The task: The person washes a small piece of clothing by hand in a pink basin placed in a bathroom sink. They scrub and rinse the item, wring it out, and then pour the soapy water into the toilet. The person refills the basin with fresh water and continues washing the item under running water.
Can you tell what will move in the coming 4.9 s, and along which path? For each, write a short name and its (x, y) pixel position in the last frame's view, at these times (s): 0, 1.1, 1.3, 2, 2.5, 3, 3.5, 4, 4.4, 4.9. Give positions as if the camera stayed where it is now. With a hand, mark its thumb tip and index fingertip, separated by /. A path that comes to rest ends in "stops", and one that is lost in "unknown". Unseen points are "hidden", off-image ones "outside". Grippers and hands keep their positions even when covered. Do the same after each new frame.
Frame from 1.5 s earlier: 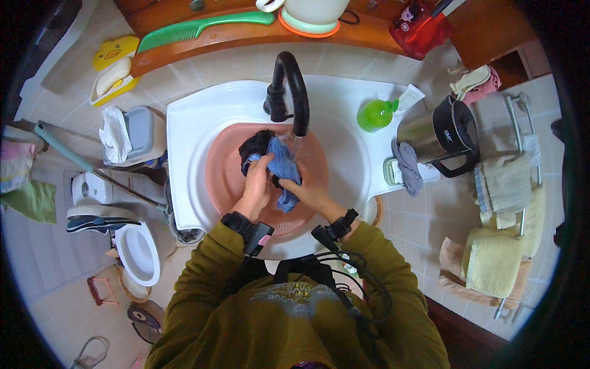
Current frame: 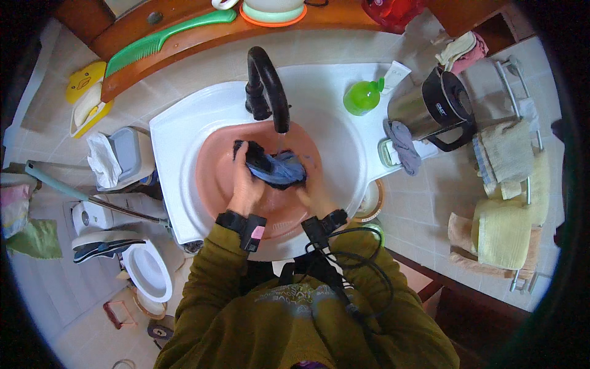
blue and black wet clothing: (273, 167) (275, 182) (271, 181) (263, 183) (277, 171) (267, 177) (264, 178) (264, 178) (274, 176) (268, 171)
left hand: (244, 144)/(255, 143) (273, 163)/(274, 161) (259, 158)/(259, 155) (254, 157)/(268, 156) (260, 157)/(264, 152) (251, 154)/(264, 153) (257, 160)/(271, 159) (255, 165)/(266, 160) (263, 160)/(271, 157) (253, 159)/(261, 151)
right hand: (293, 167)/(296, 153) (289, 163)/(278, 170) (287, 175)/(283, 173) (259, 179)/(263, 171) (295, 165)/(284, 163) (264, 181)/(273, 161) (256, 179)/(266, 171) (259, 179)/(261, 170) (284, 147)/(283, 145) (280, 178)/(275, 163)

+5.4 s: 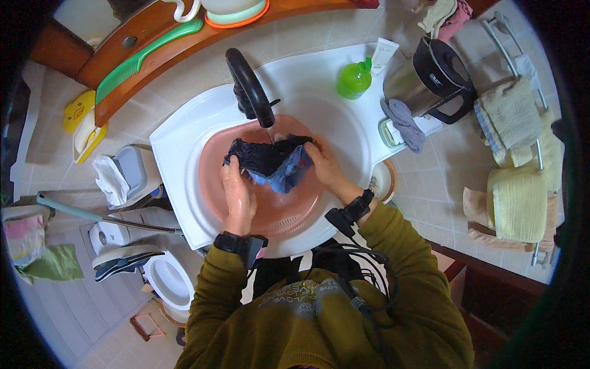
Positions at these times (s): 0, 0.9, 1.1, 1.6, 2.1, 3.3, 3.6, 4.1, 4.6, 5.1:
blue and black wet clothing: (273, 161) (260, 166) (268, 163) (289, 154) (276, 170) (276, 163) (264, 171) (277, 166) (264, 178) (272, 175)
left hand: (231, 159)/(240, 153) (228, 159)/(235, 170) (223, 153)/(229, 161) (262, 164)/(292, 170) (248, 148)/(265, 145) (270, 167)/(259, 152) (255, 159)/(266, 154) (265, 163)/(267, 160) (250, 183)/(255, 184) (245, 174)/(249, 171)
right hand: (305, 146)/(303, 140) (284, 166)/(279, 148) (293, 151)/(289, 133) (310, 136)/(296, 132) (289, 168)/(291, 159) (295, 164)/(295, 152) (265, 181)/(257, 164) (284, 139)/(283, 136) (283, 162)/(282, 157) (289, 180)/(281, 160)

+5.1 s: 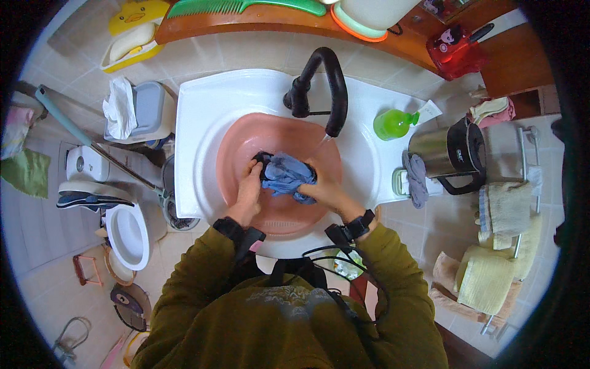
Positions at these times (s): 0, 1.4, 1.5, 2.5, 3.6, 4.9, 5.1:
blue and black wet clothing: (285, 175) (277, 178) (276, 179) (282, 180) (280, 183) (283, 182) (273, 193)
left hand: (258, 163)/(261, 162) (269, 159)/(267, 155) (268, 159)/(266, 155) (273, 161)/(287, 162) (265, 168)/(264, 165) (274, 176)/(272, 172) (262, 172)/(263, 173)
right hand: (301, 187)/(300, 165) (296, 181)/(294, 174) (297, 183)/(295, 175) (275, 188)/(273, 171) (293, 186)/(292, 167) (302, 167)/(304, 159) (294, 180)/(291, 170)

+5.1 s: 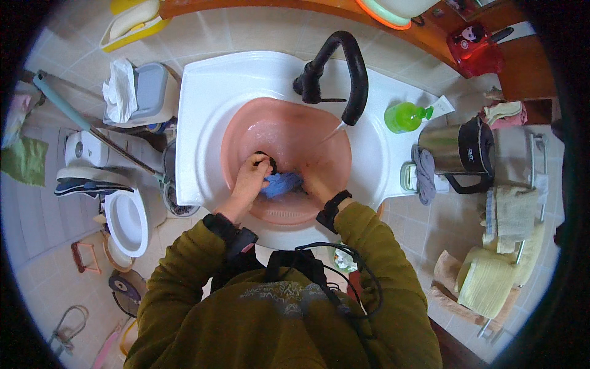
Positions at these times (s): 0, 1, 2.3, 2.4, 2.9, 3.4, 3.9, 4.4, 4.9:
blue and black wet clothing: (278, 181) (307, 181) (294, 163) (294, 164) (297, 162) (312, 177) (308, 178) (306, 172) (310, 179)
left hand: (267, 159)/(269, 160) (290, 157)/(306, 166) (275, 162)/(273, 160) (278, 161)/(277, 158) (281, 180)/(280, 173) (300, 179)/(302, 163) (288, 175)/(289, 173) (266, 133)/(265, 142) (277, 189)/(266, 169)
right hand: (300, 168)/(298, 158) (325, 172)/(321, 154) (311, 160)/(316, 150) (313, 156)/(318, 148) (302, 175)/(305, 172) (316, 160)/(310, 162) (323, 181)/(325, 169) (346, 169)/(350, 162) (344, 159)/(349, 155)

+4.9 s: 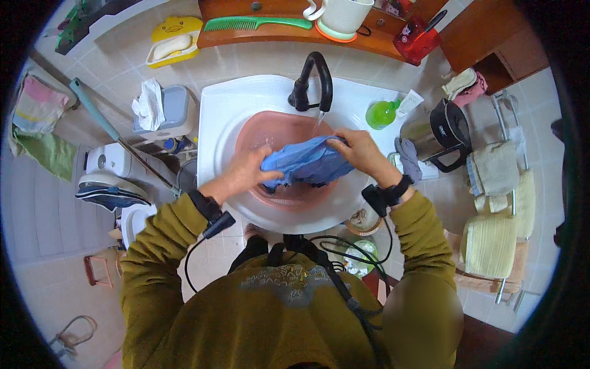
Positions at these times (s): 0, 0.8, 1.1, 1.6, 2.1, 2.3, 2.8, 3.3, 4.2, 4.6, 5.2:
blue and black wet clothing: (305, 162) (290, 170) (303, 151) (313, 155) (330, 153) (308, 170) (302, 177) (295, 160) (301, 147) (302, 164) (289, 163)
left hand: (280, 173)/(271, 159) (279, 179)/(288, 165) (301, 148)/(311, 134) (295, 143)/(297, 125) (281, 159)/(283, 163) (278, 157)/(279, 156) (298, 167)/(303, 158) (279, 145)/(284, 135) (263, 144)/(275, 150) (267, 143)/(295, 149) (274, 135)/(285, 132)
right hand: (328, 143)/(333, 142) (305, 176)/(308, 176) (308, 148)/(311, 133) (326, 149)/(324, 137) (353, 148)/(351, 131) (327, 175)/(324, 160) (305, 171)/(295, 156) (309, 146)/(303, 131) (316, 132)/(310, 119) (330, 145)/(315, 137) (301, 197)/(298, 181)

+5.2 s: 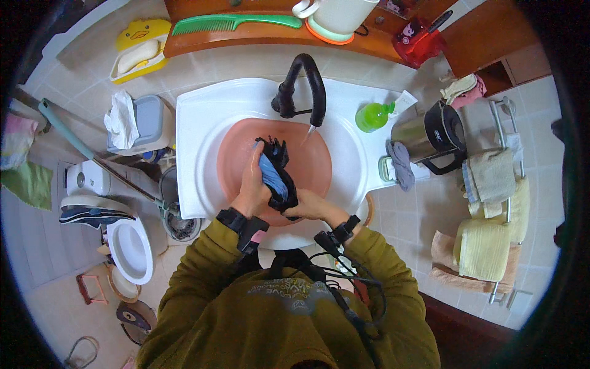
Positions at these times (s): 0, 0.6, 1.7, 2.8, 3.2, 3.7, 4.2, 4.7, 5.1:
blue and black wet clothing: (276, 175) (292, 178) (264, 174) (279, 175) (278, 180) (265, 175) (273, 176) (276, 172) (279, 180)
left hand: (258, 147)/(270, 143) (277, 160)/(290, 163) (254, 169)/(250, 167) (260, 156)/(276, 155) (264, 165)/(277, 162) (259, 169)/(254, 166) (257, 161)/(259, 158) (260, 154)/(278, 155) (265, 162)/(277, 162)
right hand: (290, 209)/(286, 192) (288, 172)/(292, 162) (290, 174)/(292, 167) (284, 191)/(278, 163) (276, 163)/(274, 161) (283, 182)/(286, 170) (288, 187)/(281, 169) (283, 188)/(273, 166) (271, 168)/(272, 159)

